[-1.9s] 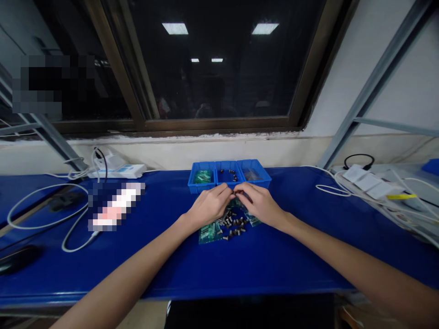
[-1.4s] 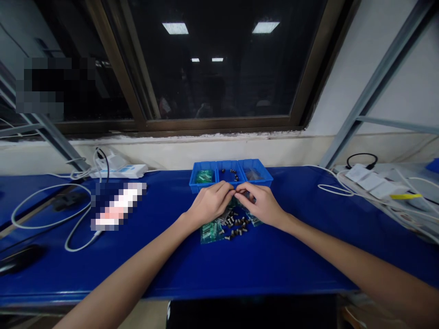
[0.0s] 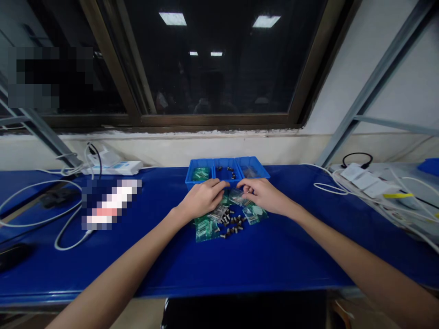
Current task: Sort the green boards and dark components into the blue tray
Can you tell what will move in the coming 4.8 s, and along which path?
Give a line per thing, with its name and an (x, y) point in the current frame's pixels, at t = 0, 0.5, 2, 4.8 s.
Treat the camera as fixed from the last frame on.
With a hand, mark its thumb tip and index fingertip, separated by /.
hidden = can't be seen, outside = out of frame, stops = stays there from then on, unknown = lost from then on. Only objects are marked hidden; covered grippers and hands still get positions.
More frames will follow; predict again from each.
left hand: (222, 191)/(228, 187) (225, 194)/(232, 186) (228, 191)/(229, 190) (181, 169)/(172, 160)
right hand: (242, 193)/(236, 190) (241, 184)/(242, 188) (235, 192)/(234, 192) unknown

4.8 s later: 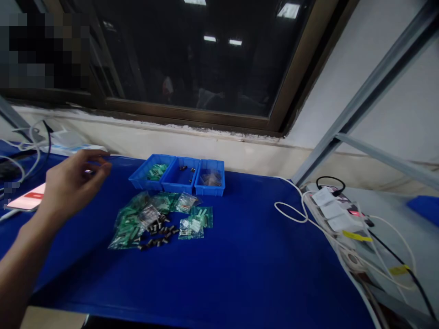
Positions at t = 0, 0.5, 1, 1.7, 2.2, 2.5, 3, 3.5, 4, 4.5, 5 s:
small clear bag of components: (186, 203) (186, 203) (186, 203) (186, 203) (186, 203) (186, 203) (186, 207) (182, 201) (170, 196) (160, 195) (159, 200)

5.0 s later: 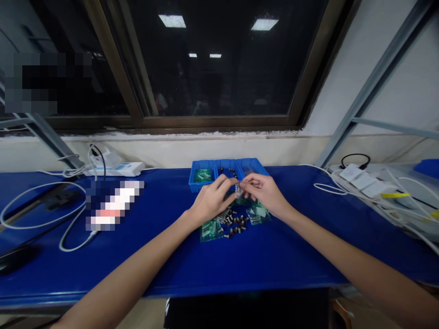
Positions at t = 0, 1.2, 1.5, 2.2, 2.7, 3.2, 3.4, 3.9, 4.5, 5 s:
small clear bag of components: (239, 188) (252, 173) stops
bagged green circuit board: hidden hidden hidden (230, 197) (231, 188) (237, 184) (237, 186) (241, 177) (238, 179) (237, 184)
left hand: (236, 194)/(236, 185) (226, 185)/(230, 184) (227, 195)/(226, 194) (229, 201)/(232, 192) (230, 188)/(232, 186) (235, 188)/(233, 186) (233, 189)/(238, 182) (229, 187)/(238, 178) (227, 188)/(239, 176) (232, 187)/(236, 179)
right hand: (239, 185)/(241, 187) (261, 167)/(259, 169) (246, 191)/(240, 184) (237, 208)/(233, 203) (239, 196)/(236, 178) (239, 190)/(234, 186) (241, 188)/(238, 191) (242, 186)/(239, 187) (244, 185)/(243, 179) (239, 189)/(235, 186)

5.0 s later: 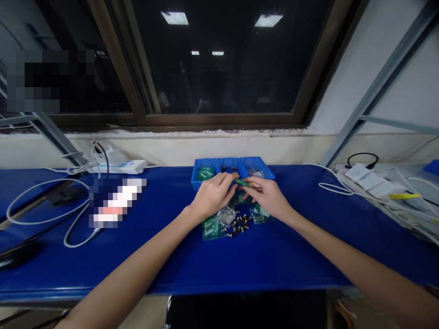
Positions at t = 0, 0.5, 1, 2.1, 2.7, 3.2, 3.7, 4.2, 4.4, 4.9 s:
bagged green circuit board: (241, 183) (242, 183) (241, 178) (206, 171) stops
bagged green circuit board: (241, 197) (241, 197) (241, 197) (241, 197) (242, 195) (242, 187) (241, 182) (242, 183) (240, 183) (237, 185)
left hand: (236, 185)/(239, 177) (236, 192)/(241, 165) (235, 187)/(243, 170) (199, 168)/(201, 166) (236, 196)/(238, 195) (234, 193)/(238, 186) (234, 186)/(234, 182) (230, 189)/(236, 178) (229, 190)/(234, 181) (229, 191)/(234, 184)
right hand: (243, 188)/(239, 185) (244, 189)/(245, 194) (245, 189)/(239, 185) (243, 200)/(238, 197) (246, 199)/(242, 204) (248, 185)/(244, 190) (245, 184)/(246, 176) (247, 184)/(245, 172) (248, 186)/(242, 181) (247, 191)/(242, 186)

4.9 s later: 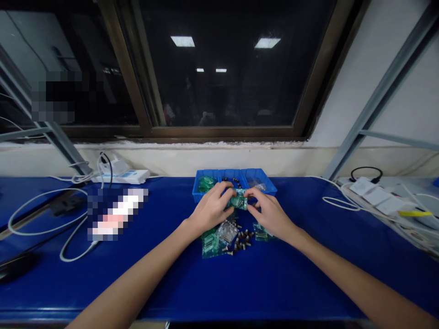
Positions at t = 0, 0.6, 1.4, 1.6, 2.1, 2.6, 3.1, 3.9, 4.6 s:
bagged green circuit board: (238, 199) (238, 199) (243, 195) (241, 194) (245, 194) (241, 193) (242, 196) (209, 183) (208, 182)
left hand: (230, 204)/(235, 197) (231, 205)/(235, 198) (234, 198)/(238, 191) (234, 197)/(237, 193) (240, 205)/(242, 192) (238, 201)/(240, 183) (237, 200)/(240, 194) (206, 183)/(209, 183) (228, 196)/(231, 193)
right hand: (249, 204)/(244, 199) (243, 204)/(247, 204) (248, 195)/(243, 192) (245, 199)/(243, 195) (249, 195)/(254, 206) (248, 197)/(243, 189) (247, 198)/(242, 197) (251, 203)/(247, 206) (255, 206)/(249, 209)

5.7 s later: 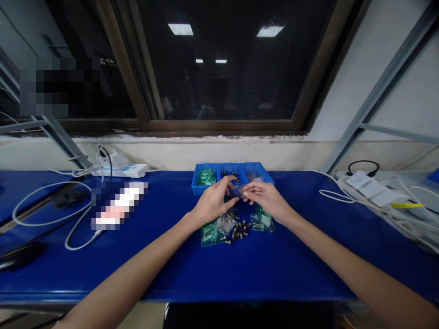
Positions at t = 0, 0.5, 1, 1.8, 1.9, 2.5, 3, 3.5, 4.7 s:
left hand: (237, 199)/(239, 184) (237, 198)/(241, 194) (235, 193)/(236, 194) (235, 194)/(237, 190) (235, 194)/(236, 191) (235, 196)/(240, 187) (233, 191)/(236, 189) (233, 194)/(239, 186) (235, 193)/(237, 193)

